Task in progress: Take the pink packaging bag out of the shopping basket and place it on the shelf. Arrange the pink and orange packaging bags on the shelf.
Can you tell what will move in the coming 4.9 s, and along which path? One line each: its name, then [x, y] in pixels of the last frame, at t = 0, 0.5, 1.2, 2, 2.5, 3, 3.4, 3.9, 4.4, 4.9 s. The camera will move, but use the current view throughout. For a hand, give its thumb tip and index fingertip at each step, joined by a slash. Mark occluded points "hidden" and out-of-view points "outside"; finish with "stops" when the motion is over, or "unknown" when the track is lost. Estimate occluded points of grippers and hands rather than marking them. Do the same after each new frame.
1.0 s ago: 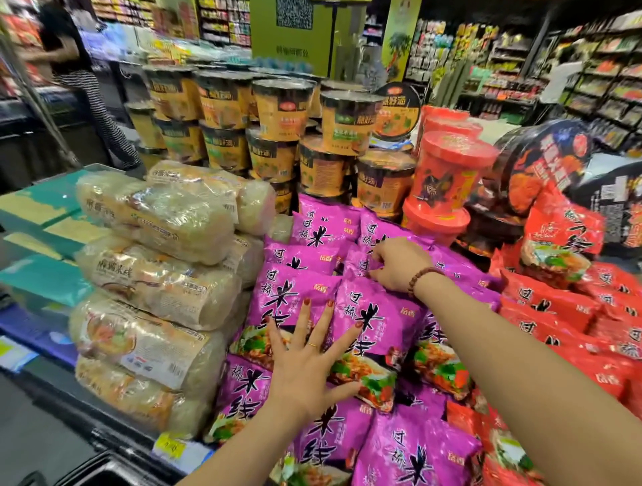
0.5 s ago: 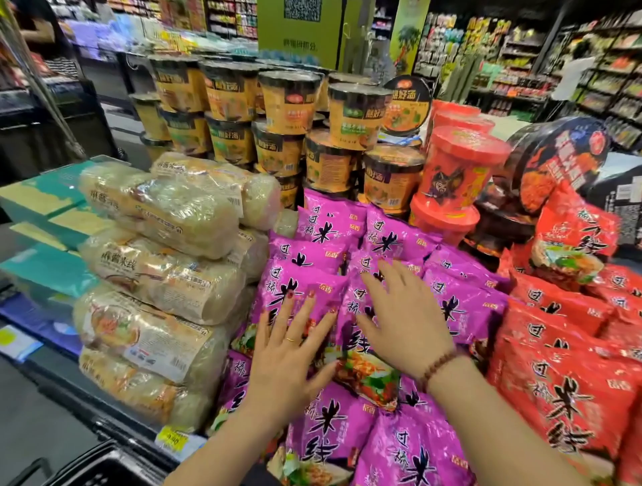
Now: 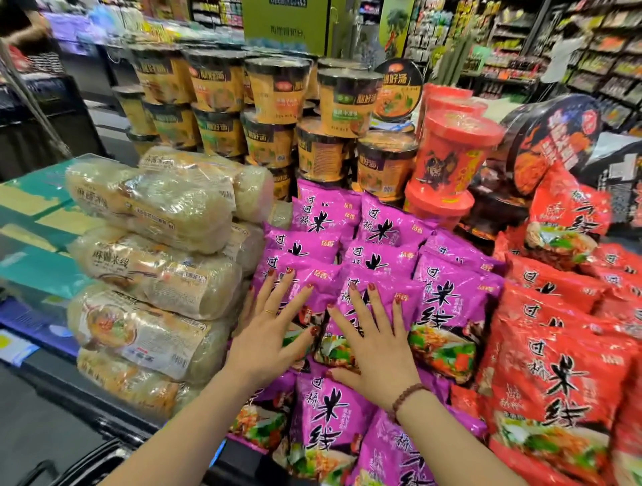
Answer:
left hand: [315, 329]/[313, 282] [309, 295]/[308, 261] [385, 341]/[395, 302] [601, 442]/[581, 353] [624, 456]/[603, 352] [601, 384]/[564, 308] [529, 264]/[511, 245] [519, 252]/[503, 245] [563, 218]/[516, 203] [534, 235]/[524, 206]
right hand: [329, 373]/[337, 306] [366, 336]/[379, 299] [423, 309]/[468, 271] outside outside outside outside outside outside [626, 274]/[636, 275]

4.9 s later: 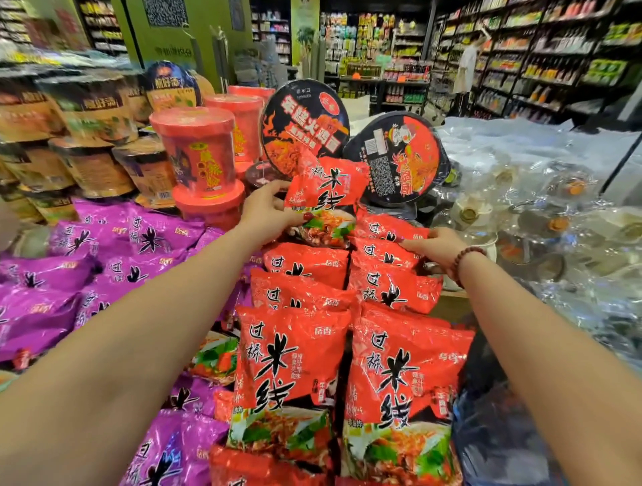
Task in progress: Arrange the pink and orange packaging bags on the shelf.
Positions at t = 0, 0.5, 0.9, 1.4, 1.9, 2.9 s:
left hand: [303, 219]/[294, 191] [293, 229]/[283, 203] [318, 230]/[325, 195] [308, 224]/[309, 199] [289, 426]/[304, 365] outside/[155, 458]
right hand: [392, 241]/[420, 239] [400, 237]/[420, 232] [401, 228]/[417, 219] [407, 237]/[420, 211] [353, 431]/[352, 364] outside

